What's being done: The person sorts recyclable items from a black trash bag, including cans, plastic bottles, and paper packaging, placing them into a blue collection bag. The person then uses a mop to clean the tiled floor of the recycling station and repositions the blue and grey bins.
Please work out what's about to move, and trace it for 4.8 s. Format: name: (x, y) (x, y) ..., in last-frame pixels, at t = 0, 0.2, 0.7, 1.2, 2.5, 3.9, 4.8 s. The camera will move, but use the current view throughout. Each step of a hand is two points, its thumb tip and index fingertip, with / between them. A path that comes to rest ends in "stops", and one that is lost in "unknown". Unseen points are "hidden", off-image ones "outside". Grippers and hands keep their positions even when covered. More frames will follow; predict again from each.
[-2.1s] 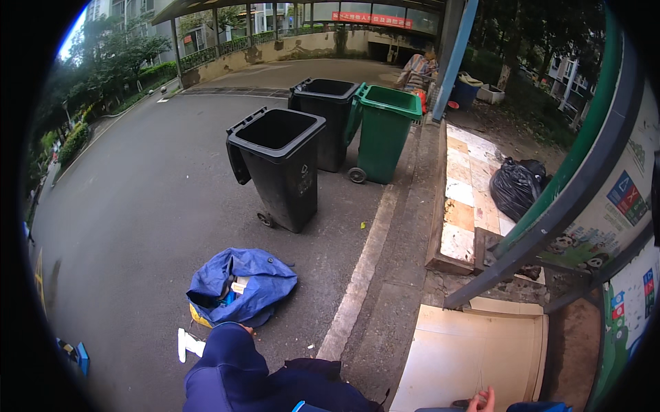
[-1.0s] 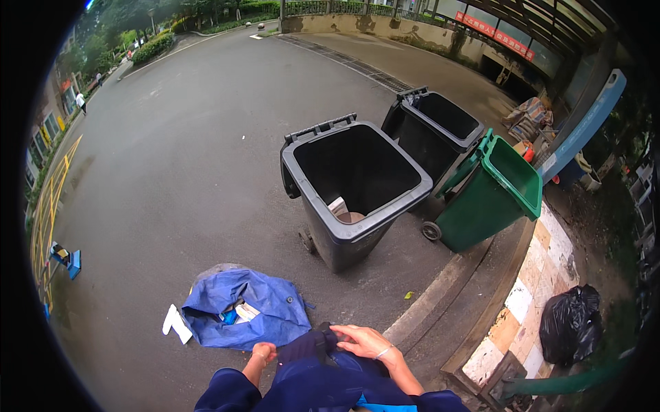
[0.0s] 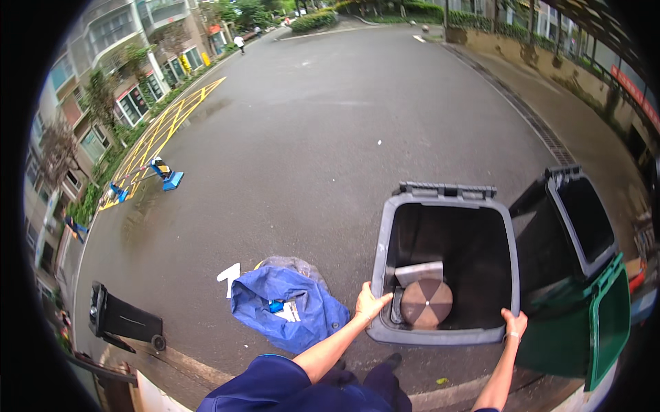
dark grey wheeled bin with a patterned round item inside: (447, 268) (443, 278) (419, 368) (410, 374) outside hidden hidden
left hand: (390, 296)/(369, 282) (371, 305)/(357, 290) (351, 347)/(357, 325) (358, 361)/(374, 340) outside unknown
right hand: (505, 312)/(511, 315) (481, 349)/(489, 350) outside outside outside unknown

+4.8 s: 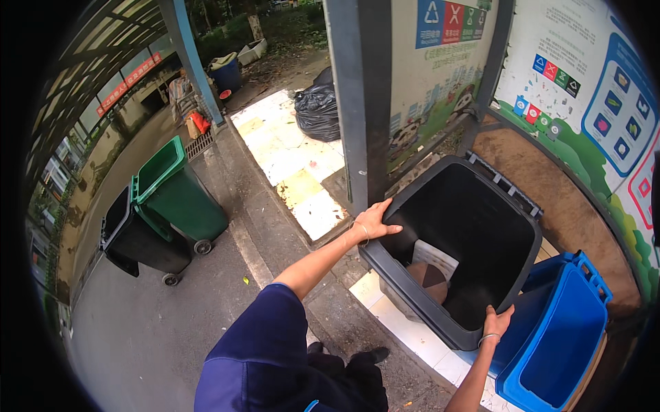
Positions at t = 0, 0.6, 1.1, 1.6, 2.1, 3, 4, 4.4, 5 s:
dark grey wheeled bin with a patterned round item inside: (454, 250) (434, 261) stops
dark grey wheeled bin with black plastic inside: (142, 239) (142, 239) (142, 239) (142, 239) (142, 239) (137, 254) (154, 258) (152, 268) (156, 283)
left hand: (399, 230)/(388, 198) (225, 352)/(228, 354) (210, 320)/(211, 323) (223, 358)/(222, 356) (160, 295)/(160, 294) (128, 232)/(132, 241) (127, 265)/(130, 274) (130, 269)/(133, 283) (121, 275)/(125, 293)
right hand: (490, 307)/(512, 303) (366, 336)/(377, 333) (281, 246)/(281, 244) (176, 266)/(177, 267) (157, 246)/(157, 244) (150, 185)/(150, 184) (133, 213)/(130, 204) (122, 232)/(121, 231) (116, 245)/(114, 245)

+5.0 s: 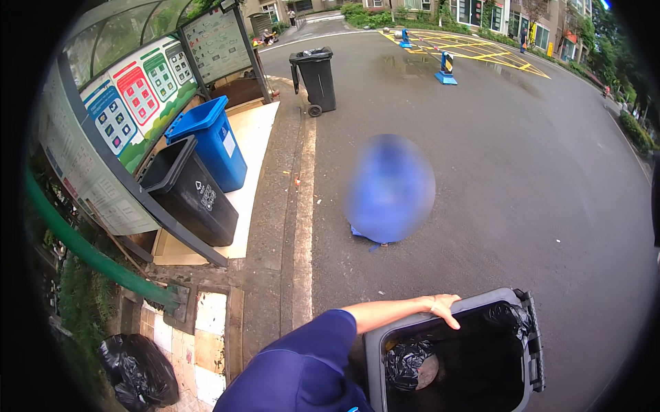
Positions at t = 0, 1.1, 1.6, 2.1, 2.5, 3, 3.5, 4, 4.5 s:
dark grey wheeled bin with black plastic inside: (454, 360) (343, 297) (299, 235) (299, 161) (299, 125) (297, 98) (277, 89) (253, 95) (231, 98)
left hand: (453, 327)/(460, 301) (258, 289)/(253, 278) (224, 238)/(219, 232) (246, 165)/(241, 164) (259, 126)/(253, 129) (268, 96)/(263, 98) (259, 89)/(254, 92) (243, 91)/(238, 93) (240, 90)/(238, 97)
right hand: (482, 404)/(496, 407) (390, 280)/(403, 272) (333, 194)/(343, 186) (323, 118)/(330, 112) (323, 94)/(327, 90) (314, 70)/(318, 68) (289, 67)/(291, 65) (257, 75)/(257, 75) (244, 79)/(238, 76)

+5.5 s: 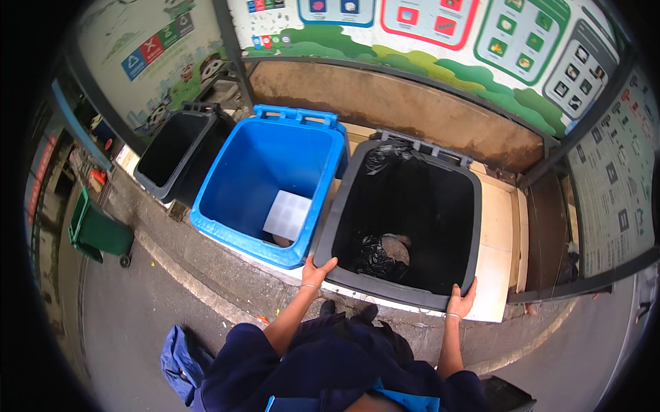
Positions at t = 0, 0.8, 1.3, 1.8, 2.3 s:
crumpled black trash bag: (387, 158) (416, 140) (436, 194) (469, 185) (407, 217)
left hand: (335, 260)/(319, 254) (400, 163)/(393, 145) (392, 189)/(392, 182) (416, 200)/(419, 178) (381, 214)/(390, 200)
right hand: (456, 287)/(477, 278) (455, 293)/(474, 287) (453, 284)/(471, 278) (436, 232)/(489, 198) (419, 267)/(439, 206)

